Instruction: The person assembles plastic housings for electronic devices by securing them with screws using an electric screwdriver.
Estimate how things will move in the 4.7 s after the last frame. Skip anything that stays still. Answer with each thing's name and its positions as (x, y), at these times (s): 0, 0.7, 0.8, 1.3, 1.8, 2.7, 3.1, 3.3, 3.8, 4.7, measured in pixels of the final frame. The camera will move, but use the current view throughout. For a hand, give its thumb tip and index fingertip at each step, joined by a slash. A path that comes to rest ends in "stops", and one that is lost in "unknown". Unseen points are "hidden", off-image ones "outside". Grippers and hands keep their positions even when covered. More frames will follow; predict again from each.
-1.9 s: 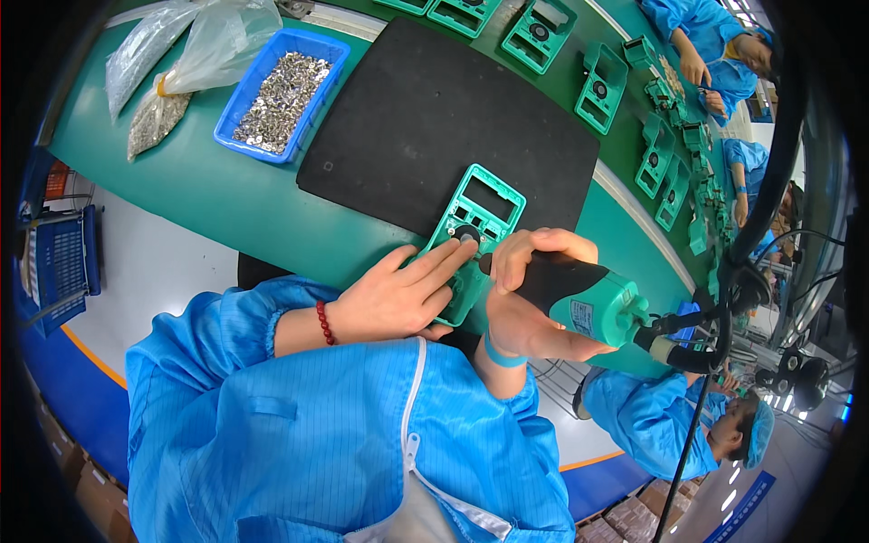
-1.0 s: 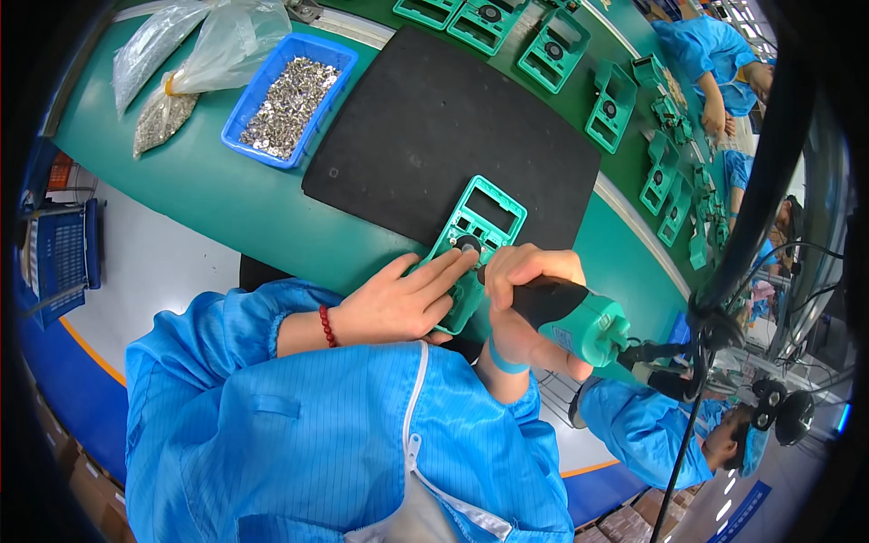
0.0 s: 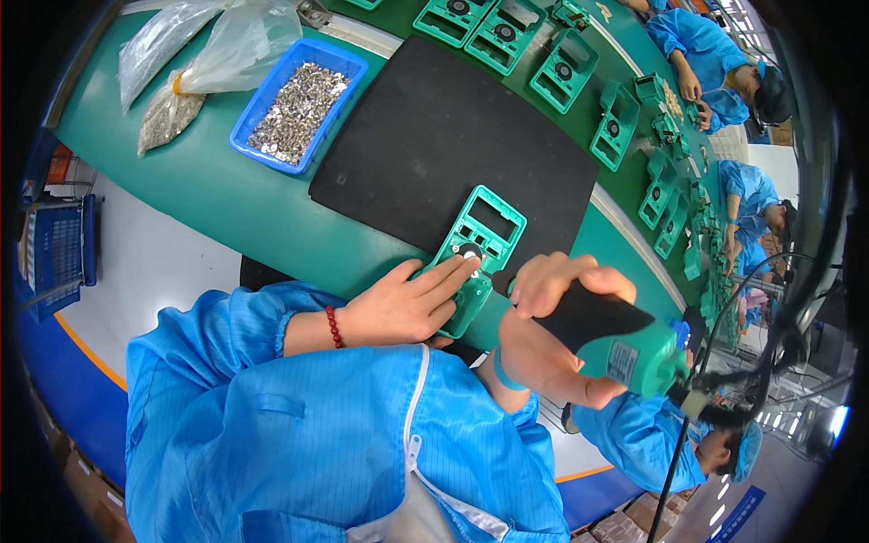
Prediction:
green and black electric screwdriver: (611, 335) (566, 275) (567, 276) (557, 273) (566, 291) (680, 319) (675, 310) (667, 308) (657, 312) (644, 312)
green plastic housing: (471, 258) (474, 259) (473, 261) (476, 263) (478, 266) (475, 267) (493, 286) (479, 284) (638, 211) (687, 217)
right hand: (611, 430)/(593, 274) (607, 355)/(531, 225) (607, 360)/(533, 228) (612, 336)/(516, 224) (605, 357)/(516, 255) (703, 387)/(668, 264) (684, 352)/(673, 274) (674, 347)/(663, 273) (662, 347)/(650, 277) (646, 337)/(647, 274)

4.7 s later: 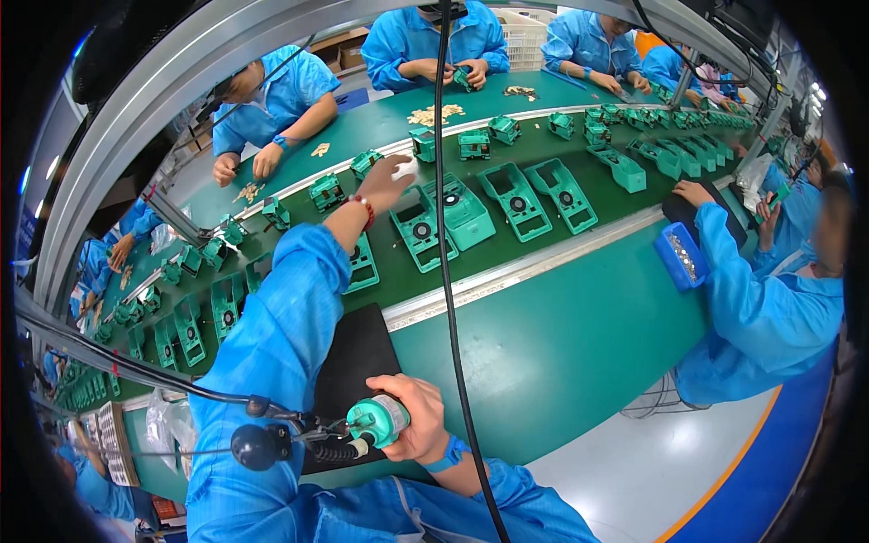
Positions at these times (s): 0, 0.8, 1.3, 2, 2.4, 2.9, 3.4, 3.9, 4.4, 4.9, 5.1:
green and black electric screwdriver: (379, 418) (380, 402) (404, 382) (409, 433) (412, 436) (396, 445) (378, 449) (334, 452) (279, 504) (270, 521) (272, 520)
green plastic housing: (357, 261) (324, 271) (344, 453) (355, 468) (352, 458) (353, 450) (339, 451) stops
left hand: (415, 174)/(410, 157) (340, 321)/(321, 262) (367, 503)/(350, 467) (336, 490)/(354, 479) (366, 489)/(364, 480) (336, 487)/(338, 481) (227, 433)/(225, 424) (229, 435)/(227, 435) (343, 482)/(327, 477) (344, 490)/(326, 483) (344, 493)/(329, 484)
right hand: (371, 445)/(375, 379) (377, 440)/(376, 367) (410, 417)/(401, 342) (422, 470)/(401, 391) (423, 472)/(406, 395) (410, 481)/(388, 405) (364, 486)/(377, 401) (315, 481)/(338, 405) (265, 504)/(282, 474) (259, 521)/(276, 492) (263, 522)/(276, 493)

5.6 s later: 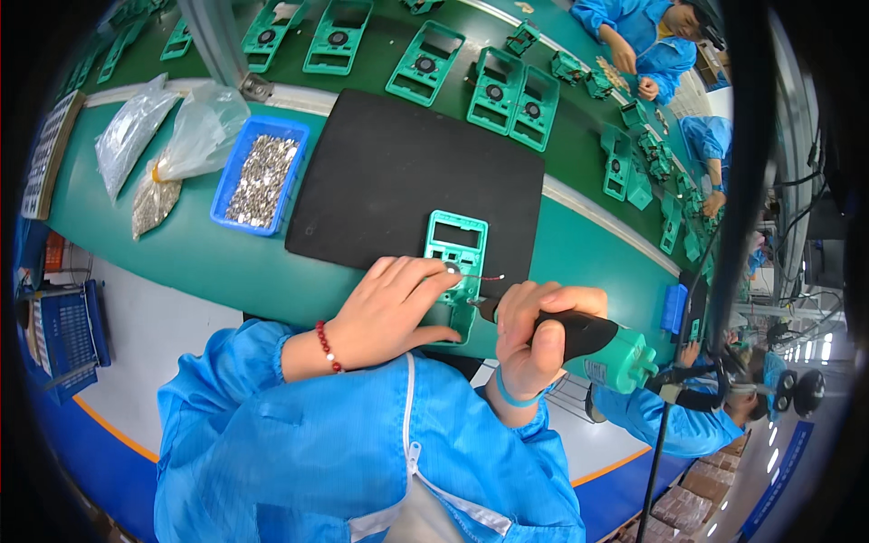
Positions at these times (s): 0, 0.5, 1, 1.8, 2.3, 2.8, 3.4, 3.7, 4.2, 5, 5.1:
green and black electric screwdriver: (592, 343) (632, 326) (634, 318) (635, 333) (625, 313) (566, 342) (483, 315) (460, 299) (456, 287) (455, 291) (462, 284)
green plastic housing: (449, 276) (471, 286) (491, 277) stops
green plastic housing: (532, 109) (532, 109) (532, 109) (558, 122) (473, 196) (381, 275) stops
left hand: (450, 337)/(454, 279) (431, 355)/(435, 330) (480, 256)/(494, 250) (554, 103)/(557, 103) (425, 176)/(474, 135) (365, 286)/(370, 240) (387, 350)/(388, 268) (388, 349)/(387, 265) unknown
right hand: (549, 327)/(554, 299) (613, 297)/(616, 289) (605, 285)/(614, 277) (600, 293)/(619, 291) (594, 283)/(603, 276) (515, 323)/(523, 289) (422, 301)/(444, 272) (416, 289)/(429, 261) (405, 275)/(421, 255) (453, 334)/(436, 229) (490, 343)/(439, 227)

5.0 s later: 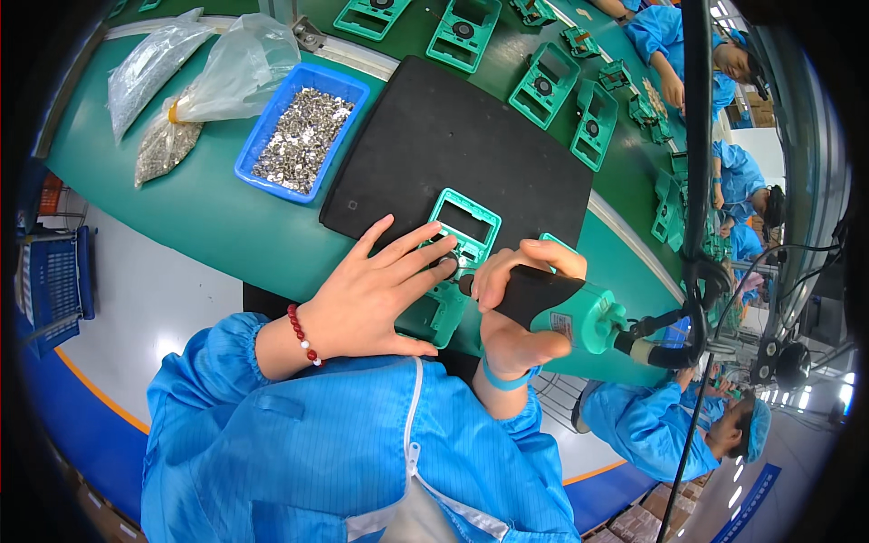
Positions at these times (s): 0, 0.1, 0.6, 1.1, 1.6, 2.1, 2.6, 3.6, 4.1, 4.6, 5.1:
green and black electric screwdriver: (559, 304) (564, 297) (616, 284) (590, 276) (578, 269) (574, 257) (577, 275) (592, 277) (545, 261) (534, 255) (529, 243)
green plastic housing: (448, 265) (449, 261) (451, 246) hidden hidden hidden (439, 227) (424, 237) (414, 243) stops
right hand: (565, 352)/(533, 232) (594, 363)/(536, 230) (673, 363)/(604, 226) (639, 351)/(550, 234) (629, 345)/(537, 226) (633, 323)/(534, 216) (612, 358)/(529, 245) (638, 361)/(553, 226) (595, 357)/(494, 217) (593, 354)/(483, 207) (578, 354)/(476, 203)

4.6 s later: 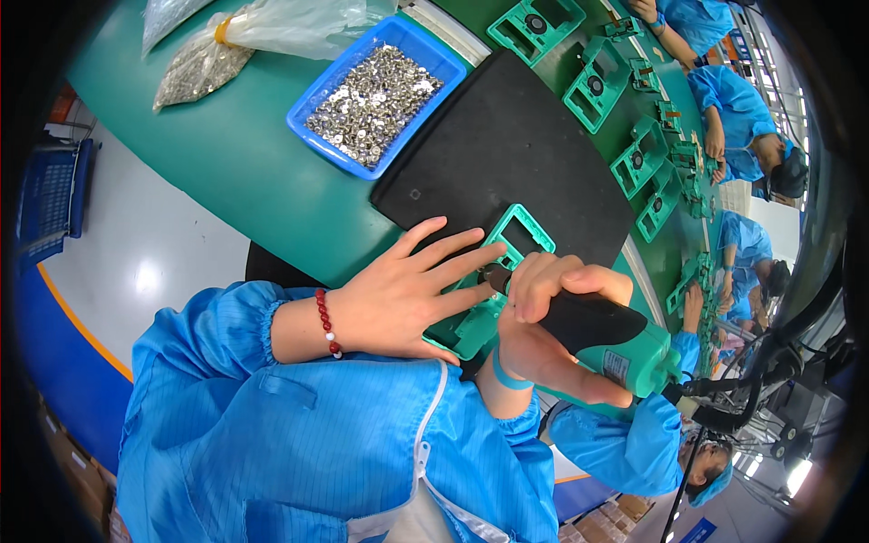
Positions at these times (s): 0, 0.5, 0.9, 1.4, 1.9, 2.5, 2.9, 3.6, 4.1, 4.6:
green and black electric screwdriver: (608, 337) (609, 327) (627, 324) (626, 303) (607, 341) (608, 330) (606, 343) (682, 406) (672, 371) (656, 363)
green plastic housing: (492, 278) (491, 279) (492, 277) (491, 275) (493, 278) (491, 277) (492, 281) (500, 280) (557, 1) (575, 45)
left hand: (454, 361)/(489, 291) (450, 360)/(492, 288) (457, 363)/(494, 292) (457, 361)/(495, 288) (452, 359)/(482, 298) (447, 355)/(485, 296) (450, 357)/(488, 292) (427, 340)/(440, 336) (512, 14)/outside (635, 170)/(659, 183)
right hand: (622, 425)/(582, 279) (612, 424)/(576, 271) (649, 412)/(607, 276) (655, 391)/(598, 256) (619, 424)/(570, 292) (620, 408)/(565, 289) (619, 415)/(598, 274) (684, 448)/(688, 370) (675, 411)/(674, 334) (659, 398)/(655, 324)

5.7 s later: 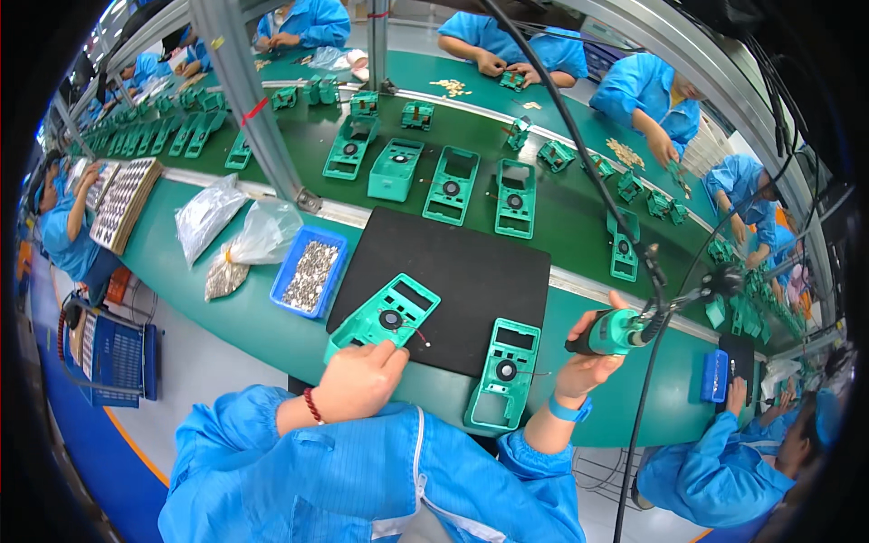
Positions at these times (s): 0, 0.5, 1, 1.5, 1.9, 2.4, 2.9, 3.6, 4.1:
green and black electric screwdriver: (607, 333) (552, 365) (507, 381) (458, 374) (451, 343) (446, 339) (446, 345) (463, 342) (463, 357)
green plastic housing: (386, 322) (416, 347) (423, 362) (428, 368) (429, 368) (431, 368) (432, 369) (434, 369) (431, 363)
left hand: (394, 373)/(400, 360) (395, 402)/(419, 382) (410, 423)/(416, 395) (406, 424)/(391, 416) (403, 412)/(396, 407) (402, 409)/(396, 407) (403, 409)/(397, 406) (407, 408)/(399, 408) (404, 409)/(403, 399)
right hand: (617, 355)/(611, 292) (599, 398)/(548, 314) (552, 427)/(488, 338) (431, 374)/(446, 342) (430, 337)/(437, 316) (427, 334)/(433, 316) (470, 400)/(427, 318) (494, 399)/(435, 329) (495, 424)/(448, 321)

